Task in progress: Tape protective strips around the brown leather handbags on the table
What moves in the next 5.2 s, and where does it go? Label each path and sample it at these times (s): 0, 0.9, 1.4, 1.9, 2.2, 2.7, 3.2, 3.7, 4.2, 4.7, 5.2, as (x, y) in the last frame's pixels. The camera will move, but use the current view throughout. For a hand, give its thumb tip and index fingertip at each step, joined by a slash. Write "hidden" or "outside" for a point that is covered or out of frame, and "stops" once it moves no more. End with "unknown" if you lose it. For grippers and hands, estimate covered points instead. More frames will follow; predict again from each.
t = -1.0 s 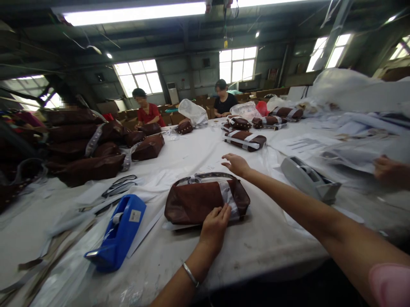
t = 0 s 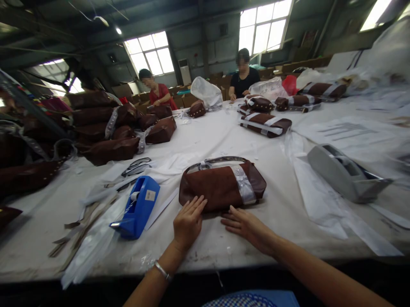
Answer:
brown leather handbag: (221, 187) (209, 178) (210, 178) (209, 176) (199, 160) (218, 159) (236, 185) (235, 186) (237, 187) stops
white protective strip: hidden hidden hidden (288, 227) (250, 190) (232, 220) (239, 225) (241, 227) (244, 226) (209, 170) (208, 171)
left hand: (198, 212)/(208, 199) (200, 203)/(205, 190) (200, 202)/(205, 190) (197, 199)/(199, 187) (185, 186)/(177, 175) (198, 186)/(204, 177) (225, 209)/(233, 204) stops
right hand: (230, 207)/(226, 213) (323, 197)/(311, 187) (325, 190)/(314, 188) (278, 199)/(281, 190) (246, 215)/(244, 194) (210, 193)/(205, 185) (226, 166)/(223, 169) (208, 169)/(207, 172) (208, 169)/(206, 171) (215, 166)/(215, 164) (206, 171)/(210, 170)

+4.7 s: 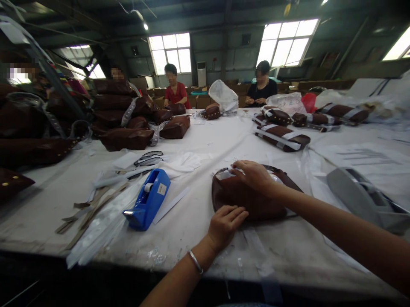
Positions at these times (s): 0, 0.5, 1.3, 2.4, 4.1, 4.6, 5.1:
brown leather handbag: (253, 196) (254, 195) (261, 193) (258, 194) (244, 194) (267, 194) (262, 196)
white protective strip: (225, 174) (222, 175) (243, 197) (242, 212) (236, 194) (241, 192) (240, 197)
right hand: (233, 171)/(232, 169) (221, 175)/(224, 174) (251, 205)/(250, 209) (235, 200)/(225, 190) unknown

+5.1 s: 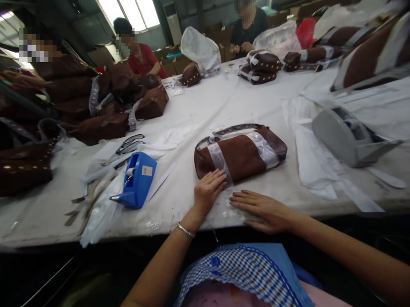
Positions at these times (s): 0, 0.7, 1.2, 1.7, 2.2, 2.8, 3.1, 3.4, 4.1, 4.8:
brown leather handbag: (240, 156) (239, 157) (239, 154) (238, 155) (238, 155) (233, 156) (232, 155) (231, 156) stops
left hand: (224, 183)/(227, 175) (224, 184)/(227, 176) (221, 183)/(223, 176) (221, 184)/(225, 176) (223, 183)/(226, 168) (224, 179)/(224, 168) (224, 179)/(223, 168) (225, 179)/(223, 168) (224, 178)/(220, 166) (215, 176)/(218, 168)
right hand: (247, 221)/(230, 204) (240, 198)/(230, 198) (232, 174)/(222, 174) (223, 168)/(225, 169) (234, 161)/(236, 158) (367, 128)/(370, 135) outside (405, 155)/(398, 159) outside (223, 171)/(229, 169)

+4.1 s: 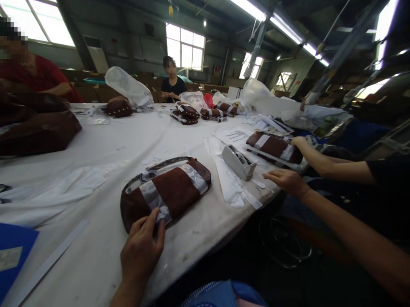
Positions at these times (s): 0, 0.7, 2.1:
white protective strip: (154, 200) (150, 202) (156, 209)
left hand: (162, 220)/(157, 207) (151, 221)/(154, 209) (156, 228)/(161, 214)
right hand: (272, 176)/(263, 177) (160, 212)/(167, 206) (141, 202)/(146, 189)

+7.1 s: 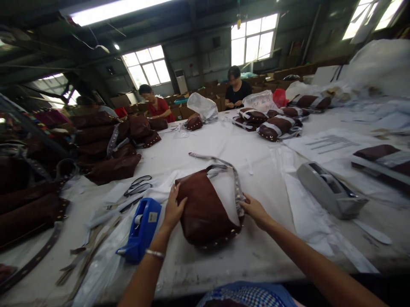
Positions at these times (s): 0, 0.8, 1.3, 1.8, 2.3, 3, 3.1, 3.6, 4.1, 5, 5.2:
brown leather handbag: (205, 209) (183, 203) (182, 199) (181, 202) (178, 202) (180, 203) (181, 201) (180, 203) stops
left hand: (185, 195)/(179, 183) (243, 188)/(242, 184) (234, 166)/(234, 169) (220, 174)/(222, 173) (222, 181)/(229, 179) (254, 178)/(261, 168) (255, 180)/(259, 178) (228, 201)/(228, 200) (226, 207)/(227, 207) (236, 202)/(236, 194) (233, 203)/(235, 193)
right hand: (236, 201)/(234, 195) (258, 194)/(257, 188) (219, 178)/(219, 178) (225, 179)/(228, 178) (243, 184)/(244, 181) (284, 188)/(276, 182) (285, 192)/(276, 186) (275, 199)/(266, 194) (259, 208)/(255, 201) (241, 216)/(240, 214) (245, 217)/(245, 217)

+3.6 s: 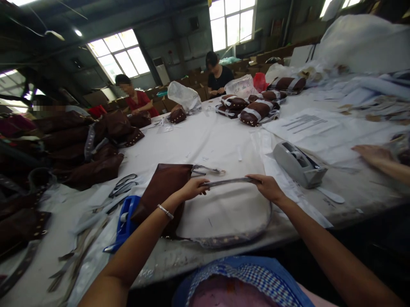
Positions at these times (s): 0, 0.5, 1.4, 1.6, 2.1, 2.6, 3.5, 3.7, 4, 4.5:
left hand: (209, 188)/(210, 187) (210, 194)/(211, 193) (219, 187)/(219, 180) (216, 189)/(218, 180) (218, 193)/(218, 188) (217, 189)/(217, 186) (222, 195)/(223, 189) (223, 196)/(224, 190) (222, 193)/(223, 190) (219, 193)/(224, 192)
right hand: (252, 180)/(245, 176) (239, 190)/(235, 184) (223, 200)/(223, 197) (227, 199)/(227, 200) (226, 188)/(218, 186) (225, 193)/(218, 188) (224, 187)/(219, 187) (225, 188)/(224, 189) (227, 190)/(225, 192) (227, 192)/(227, 187)

